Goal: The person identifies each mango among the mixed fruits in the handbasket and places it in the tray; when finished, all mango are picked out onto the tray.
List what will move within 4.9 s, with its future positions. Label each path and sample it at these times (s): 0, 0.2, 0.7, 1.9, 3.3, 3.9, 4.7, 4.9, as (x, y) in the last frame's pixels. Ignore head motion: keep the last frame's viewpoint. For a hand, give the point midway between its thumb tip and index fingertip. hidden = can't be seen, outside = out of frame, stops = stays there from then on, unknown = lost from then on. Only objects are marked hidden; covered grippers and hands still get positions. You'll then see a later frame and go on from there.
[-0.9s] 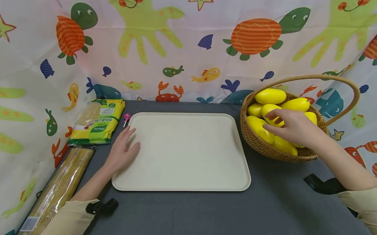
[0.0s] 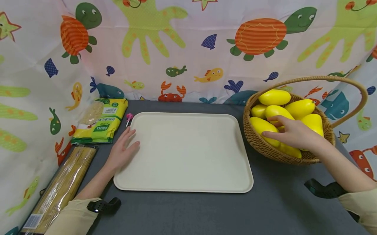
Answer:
yellow mango: (265, 131) (268, 129) (271, 122) (186, 130) (153, 127) stops
right hand: (266, 126) (270, 124) (276, 115) (195, 121) (160, 116) (160, 116) (164, 116) (169, 116)

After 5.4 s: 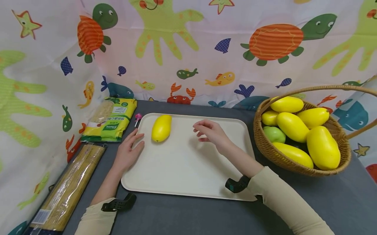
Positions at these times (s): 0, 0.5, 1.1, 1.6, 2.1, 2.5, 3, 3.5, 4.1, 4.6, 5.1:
yellow mango: (323, 148) (323, 148) (323, 148) (322, 146) (320, 141) (299, 136) (250, 140) (216, 143) (191, 134) (186, 130) (184, 130)
right hand: (196, 126) (230, 141) (312, 133) (318, 136) (318, 131) (302, 124) (253, 129) (219, 134) (197, 127) (193, 122) (191, 122)

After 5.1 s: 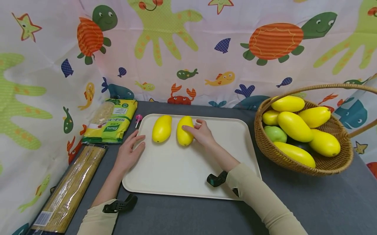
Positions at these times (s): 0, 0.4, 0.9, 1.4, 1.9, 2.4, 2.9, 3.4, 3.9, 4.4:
right hand: (192, 123) (191, 123) (190, 123) (191, 124) (194, 124) (201, 130) (232, 132) (285, 112) (295, 124) (298, 128)

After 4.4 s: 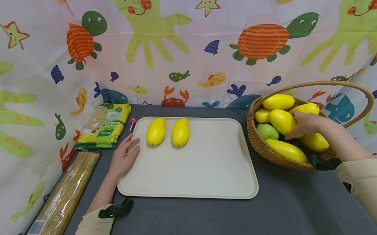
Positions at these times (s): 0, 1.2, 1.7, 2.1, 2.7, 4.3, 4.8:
yellow mango: (285, 123) (286, 117) (260, 123) (226, 131) (207, 133) (201, 132) (200, 132)
right hand: (288, 125) (298, 111) (269, 110) (233, 115) (209, 120) (204, 120) (204, 120)

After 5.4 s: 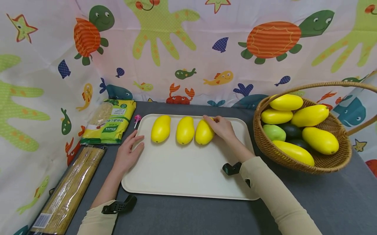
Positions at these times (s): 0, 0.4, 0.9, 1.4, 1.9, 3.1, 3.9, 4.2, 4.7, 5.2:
yellow mango: (286, 102) (286, 102) (286, 102) (286, 102) (286, 102) (289, 102) (294, 119) (272, 132) (239, 136) (231, 133)
right hand: (210, 119) (214, 119) (219, 135) (249, 141) (277, 111) (283, 103) (298, 113) (278, 122) (244, 131) (237, 130)

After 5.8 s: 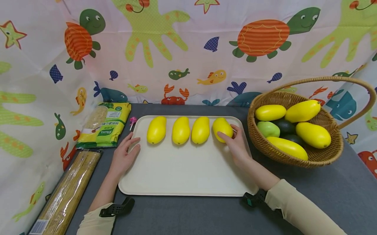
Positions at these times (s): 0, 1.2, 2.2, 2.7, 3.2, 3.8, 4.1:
right hand: (227, 128) (225, 131) (234, 140) (286, 109) (311, 105) (304, 108) (308, 103)

